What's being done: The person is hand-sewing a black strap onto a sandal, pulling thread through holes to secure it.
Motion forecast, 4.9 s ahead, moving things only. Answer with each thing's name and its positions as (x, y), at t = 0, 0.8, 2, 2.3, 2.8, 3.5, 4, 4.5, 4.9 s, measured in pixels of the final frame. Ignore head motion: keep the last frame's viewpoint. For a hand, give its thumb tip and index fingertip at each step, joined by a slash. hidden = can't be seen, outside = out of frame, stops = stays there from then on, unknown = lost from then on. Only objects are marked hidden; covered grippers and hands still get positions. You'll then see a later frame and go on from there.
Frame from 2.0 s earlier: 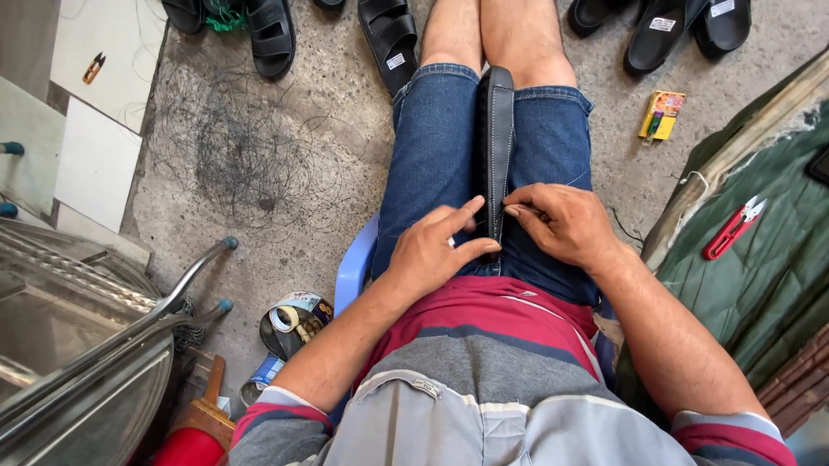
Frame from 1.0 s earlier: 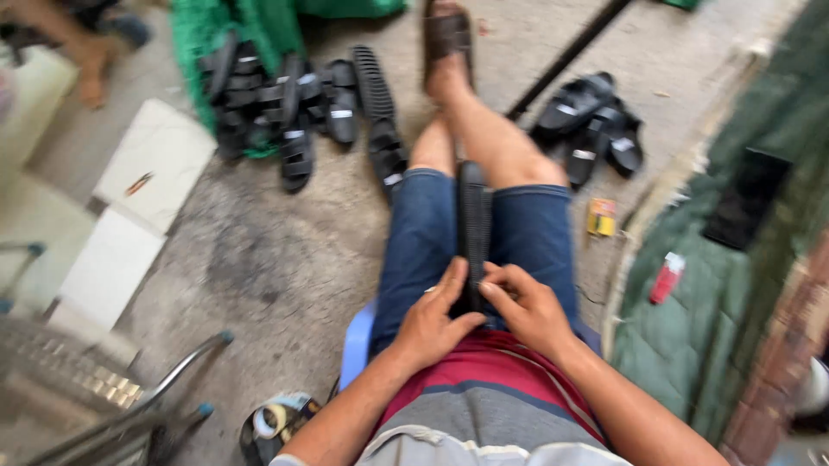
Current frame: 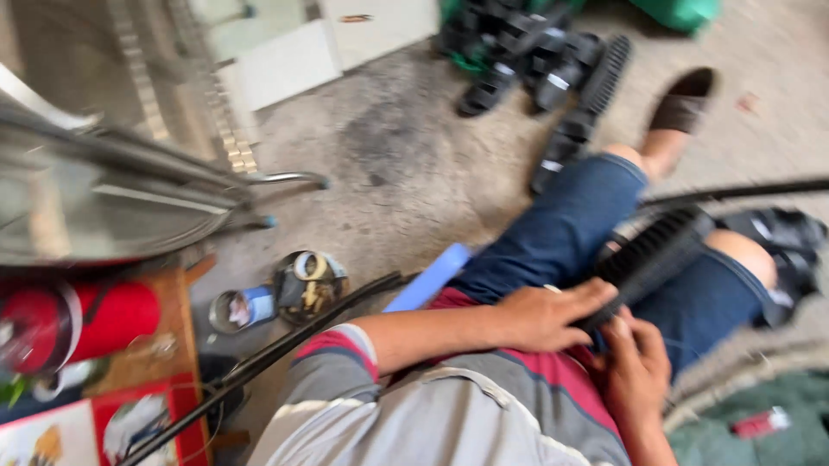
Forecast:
black sandal with white stitching: (648, 263) (617, 231) (635, 223) stops
sewing awl: hidden (596, 298) (608, 281) (605, 281) (602, 283) (603, 287) (602, 284) stops
thin white thread: hidden (656, 303) (522, 229) (522, 229) (522, 229) hidden hidden (565, 278) (581, 268)
left hand: (584, 342)/(610, 286) (570, 306)/(591, 253) (584, 297)/(611, 233) (582, 296)/(611, 233) (587, 295)/(618, 233) (586, 295)/(620, 243) (590, 288)/(623, 234) (527, 278)/(532, 280) (573, 267)/(579, 247)
right hand: (614, 322)/(612, 324) (600, 299)/(596, 297) (629, 301)/(607, 276) (628, 300)/(605, 275) (625, 306)/(606, 282) (614, 301)/(606, 287) (610, 294)/(609, 286) (616, 294)/(606, 271) (612, 297)/(604, 272)

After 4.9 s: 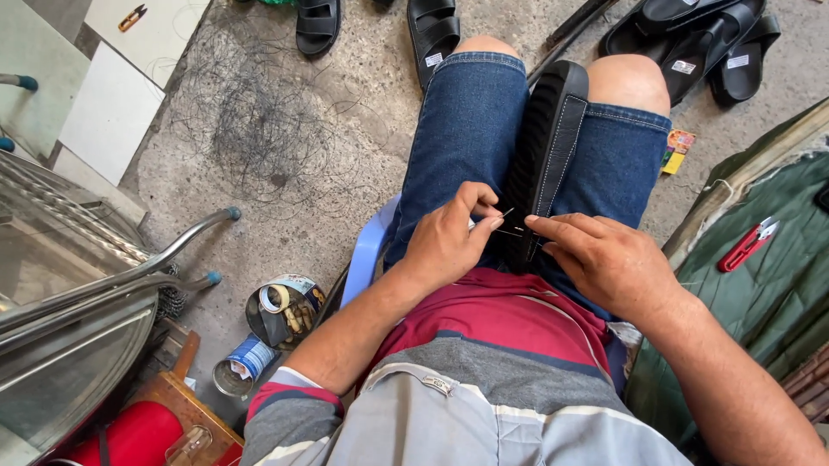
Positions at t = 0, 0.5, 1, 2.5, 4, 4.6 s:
sewing awl: (534, 233) (543, 245) (602, 238) (562, 245) (574, 237) (555, 234)
thin white thread: (508, 228) (514, 237) (558, 240) (541, 250) (496, 222) (430, 197)
left hand: (502, 228)/(499, 205) (491, 242)/(536, 193) (540, 266)/(547, 208) (495, 244)/(507, 223) (425, 177)/(415, 160) (530, 259)/(531, 181)
right hand: (550, 248)/(531, 226) (558, 258)/(532, 218) (624, 265)/(603, 210) (564, 241)/(561, 226) (599, 255)/(567, 228) (581, 243)/(550, 227)

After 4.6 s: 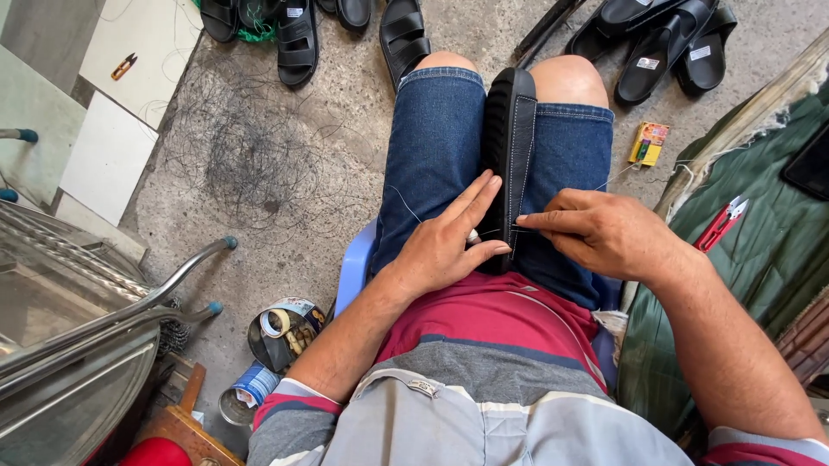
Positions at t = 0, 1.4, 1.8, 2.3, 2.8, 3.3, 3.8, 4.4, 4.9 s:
sewing awl: (525, 228) (518, 224) (518, 225) (514, 227) (512, 227) (530, 228) (557, 232) (521, 226) (753, 182)
thin white thread: (409, 207) (409, 207) (409, 207) (479, 243) (490, 226) (523, 236) (531, 235) (504, 238) (516, 233)
left hand: (504, 254)/(495, 179) (502, 243)/(498, 177) (506, 244)/(502, 176) (440, 261)/(446, 261) (474, 233)/(467, 209) (473, 240)/(511, 203) (508, 238)/(513, 225) (489, 256)/(493, 248) (480, 258)/(487, 249)
right hand: (550, 233)/(519, 221) (526, 232)/(517, 224) (525, 230)/(520, 223) (531, 240)/(506, 216) (521, 242)/(505, 203) (567, 251)/(525, 200) (571, 250)/(539, 199) (517, 236)/(523, 230) (798, 109)/(782, 100)

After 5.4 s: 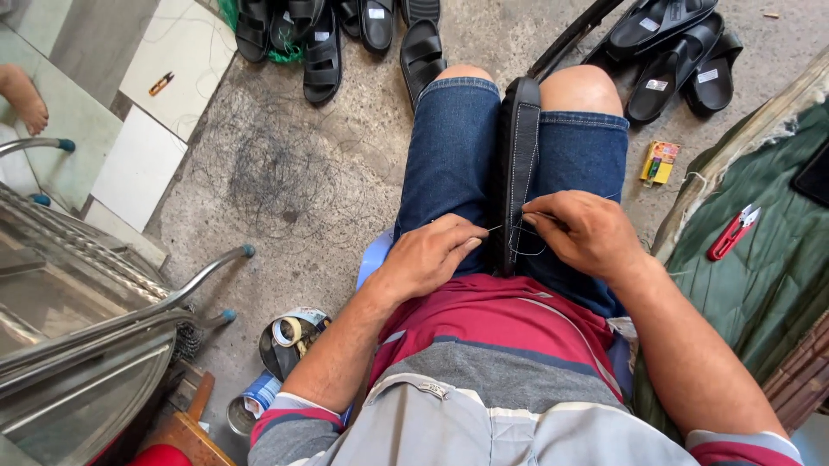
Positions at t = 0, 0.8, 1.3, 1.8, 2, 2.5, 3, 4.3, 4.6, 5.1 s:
sewing awl: (536, 219) (542, 218) (581, 219) (529, 224) (527, 223) (528, 228) (529, 227) (532, 227) (529, 226) (584, 220)
thin white thread: (521, 238) (515, 224) (477, 227) (419, 214) (419, 214) (419, 214) (419, 214) (503, 227) (500, 227) (548, 225)
left hand: (475, 239)/(485, 231) (494, 237)/(502, 202) (408, 195)/(419, 205) (510, 250)/(505, 183) (508, 250)/(504, 183) (508, 250)/(506, 186) (517, 248)/(514, 185) (490, 225)/(480, 215) (484, 238)/(505, 203) (521, 246)/(524, 200)
right hand: (529, 219)/(526, 209) (533, 213)/(530, 206) (590, 244)/(566, 212) (554, 229)/(524, 216) (555, 230)/(523, 217) (552, 241)/(524, 220) (546, 230)/(527, 221) (534, 239)/(520, 197) (541, 244)/(518, 203) (605, 236)/(572, 183)

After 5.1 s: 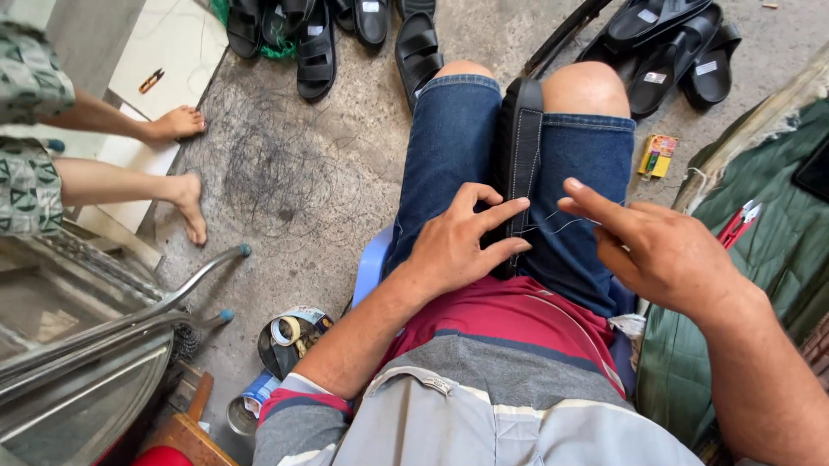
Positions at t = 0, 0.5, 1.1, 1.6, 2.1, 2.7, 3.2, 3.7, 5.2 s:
sewing awl: (586, 220) (561, 236) (549, 228) (540, 222) (541, 216) (547, 223) (537, 224) (530, 221) (529, 217)
thin white thread: (549, 225) (524, 235) (531, 241) (518, 236) (499, 229) (499, 228) (499, 223) (411, 212) (497, 224)
left hand: (522, 247)/(525, 201) (518, 239)/(517, 229) (506, 259)/(511, 250) (479, 241)/(486, 232) (491, 259)/(498, 220) (474, 232)/(494, 203) (481, 223)/(481, 176) (506, 246)/(507, 179) (482, 233)/(485, 216)
right hand: (607, 236)/(573, 183) (538, 233)/(536, 243) (711, 162)/(700, 178) (534, 227)/(534, 214) (527, 214)/(527, 204) (534, 227)/(534, 218) (568, 235)/(533, 219) (562, 228)/(525, 214) (541, 225)/(525, 208)

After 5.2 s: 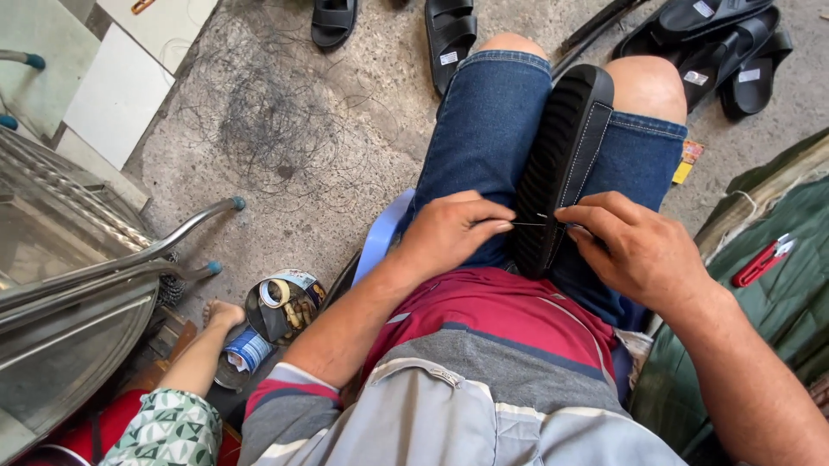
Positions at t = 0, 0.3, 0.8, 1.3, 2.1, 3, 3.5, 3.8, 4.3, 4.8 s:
sewing awl: (562, 221) (564, 224) (565, 227) (644, 232) (578, 221) (583, 224) (578, 215) (577, 219) (594, 242) (566, 218)
thin white thread: (528, 224) (527, 230) (540, 229) (598, 239) (559, 241) (559, 239) (557, 219) (550, 222) (505, 216) (451, 187)
left hand: (508, 230)/(513, 212) (495, 243)/(502, 244) (525, 236)/(532, 209) (542, 235)/(569, 201) (542, 250)/(548, 242) (508, 229)/(516, 216) (526, 273)/(543, 230) (522, 231)/(538, 204) (439, 170)/(443, 201) (537, 242)/(549, 168)
right hand: (574, 231)/(560, 211) (574, 235)/(564, 194) (566, 241)/(564, 198) (655, 248)/(648, 180) (570, 234)/(576, 230) (574, 227)/(573, 214) (565, 212)/(565, 202) (564, 213)/(565, 205) (596, 261)/(581, 228) (598, 231)/(565, 213)

